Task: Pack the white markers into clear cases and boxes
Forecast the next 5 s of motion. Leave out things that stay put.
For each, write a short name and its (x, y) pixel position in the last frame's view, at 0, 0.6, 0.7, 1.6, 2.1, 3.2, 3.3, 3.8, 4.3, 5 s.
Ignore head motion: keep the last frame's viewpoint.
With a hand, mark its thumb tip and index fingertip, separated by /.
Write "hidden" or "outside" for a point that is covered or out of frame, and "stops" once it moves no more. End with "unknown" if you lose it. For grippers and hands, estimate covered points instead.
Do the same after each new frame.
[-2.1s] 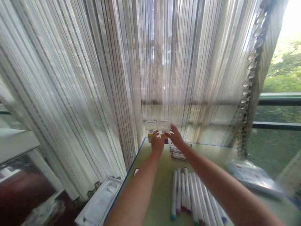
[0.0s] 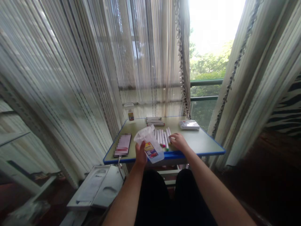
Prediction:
clear plastic marker case: (150, 145) (159, 156) (159, 154) (146, 115) (149, 118) (155, 120) (155, 119) (153, 119) (151, 119) (150, 120)
white marker with blue cap: (169, 134) (175, 133) (178, 131) (157, 114) (154, 122) (154, 125) (154, 125) (152, 125) (148, 125) (148, 125)
left hand: (144, 141)/(146, 138) (161, 152)/(161, 146) (158, 149)/(159, 143) (146, 124)/(143, 115) (148, 125)/(145, 118) (154, 127)/(153, 119) (155, 127)/(154, 118) (152, 126)/(151, 117) (148, 127)/(148, 118) (148, 127)/(148, 119)
right hand: (172, 138)/(169, 137) (181, 134)/(180, 132) (184, 133)/(184, 131) (164, 116)/(163, 114) (160, 125)/(157, 125) (156, 129)/(155, 127) (156, 128)/(155, 127) (160, 127)/(156, 124) (164, 131)/(165, 131) (167, 129)/(166, 131)

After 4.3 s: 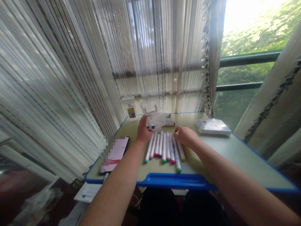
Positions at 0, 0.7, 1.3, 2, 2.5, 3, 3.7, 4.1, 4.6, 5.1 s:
clear plastic marker case: (155, 117) (155, 118) (156, 118) (155, 118) (156, 118) (158, 118) (160, 119) stops
white marker with blue cap: (152, 126) (151, 126) (153, 127) (153, 126) (153, 128) (156, 128) (159, 130) stops
white marker with yellow cap: (180, 148) (181, 146) (177, 124) (170, 120) (147, 139) (147, 138) (152, 136) (152, 137) (154, 140) (155, 137)
left hand: (152, 128)/(151, 116) (152, 128)/(151, 117) (153, 129)/(152, 116) (152, 127)/(151, 115) (154, 130)/(152, 117) (156, 129)/(155, 117) (159, 129)/(156, 116) stops
right hand: (174, 134)/(175, 134) (179, 132)/(177, 134) (184, 115)/(187, 111) (175, 121)/(179, 119) (169, 133)/(168, 130) (164, 134)/(162, 131) (164, 134)/(163, 132) (163, 133)/(161, 131) (162, 136)/(159, 131) (164, 133)/(161, 129)

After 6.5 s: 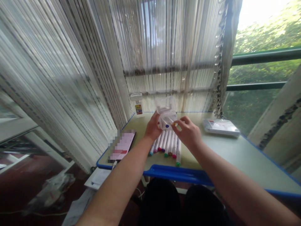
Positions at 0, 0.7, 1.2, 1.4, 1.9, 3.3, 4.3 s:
white marker with blue cap: (166, 124) (167, 125) (165, 126) (164, 126) (159, 122) stops
white marker with yellow cap: (172, 123) (172, 124) (170, 123) (168, 123) (162, 120) (162, 121) (162, 123)
white marker with green cap: (179, 152) (179, 152) (179, 152) (179, 152) (179, 152) (175, 121) (170, 124)
right hand: (174, 125)/(175, 124) (170, 129)/(170, 124) (168, 131)/(165, 126) (168, 130)/(165, 124) (178, 132)/(182, 132) (190, 113)/(191, 111) (175, 130)/(170, 126)

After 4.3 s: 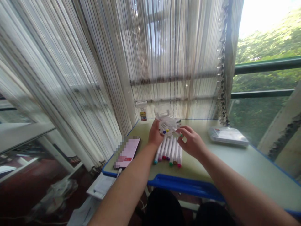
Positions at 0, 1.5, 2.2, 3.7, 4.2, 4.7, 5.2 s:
white marker with green cap: (175, 131) (182, 123) (180, 126) (177, 131) (175, 132) (176, 130) (175, 129)
right hand: (180, 137)/(175, 133) (183, 130)/(183, 132) (187, 132)/(183, 127) (178, 134)/(174, 131) (175, 137)/(173, 131) (177, 135)/(174, 132) (177, 134)/(176, 132)

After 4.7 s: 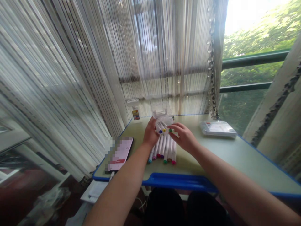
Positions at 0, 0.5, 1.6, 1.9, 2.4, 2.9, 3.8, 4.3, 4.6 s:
clear plastic marker case: (163, 121) (163, 121) (158, 120) (156, 120) (158, 119) (157, 120) (159, 120) (162, 121) (161, 121)
white marker with green cap: (167, 128) (167, 127) (163, 126) (162, 125) (162, 125) (162, 125) (162, 126) (166, 127) (165, 127)
white marker with pink cap: (174, 152) (174, 152) (169, 127) (178, 119) (174, 121) (170, 125) (170, 127) (171, 126) (169, 126)
right hand: (170, 133)/(166, 130) (170, 132)/(169, 130) (183, 123)/(185, 120) (190, 118)/(195, 116) (181, 126)/(182, 121) (175, 130)/(174, 127) (171, 133)/(171, 132) (170, 132)/(170, 130) (171, 132)/(167, 129)

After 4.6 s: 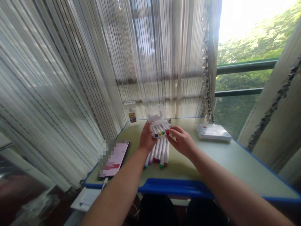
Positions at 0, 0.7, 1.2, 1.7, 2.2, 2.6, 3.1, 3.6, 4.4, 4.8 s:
white marker with brown cap: (166, 153) (166, 153) (166, 153) (174, 155) (177, 147) (176, 135) (177, 122) (171, 129) (167, 133) (167, 131)
right hand: (168, 136)/(164, 133) (168, 135)/(165, 132) (169, 138)/(168, 132) (170, 144)/(171, 142) (176, 134)/(174, 128) (181, 126)/(180, 121) (185, 120)/(192, 118) (173, 132)/(175, 130) (168, 137)/(164, 132) (168, 136)/(165, 132)

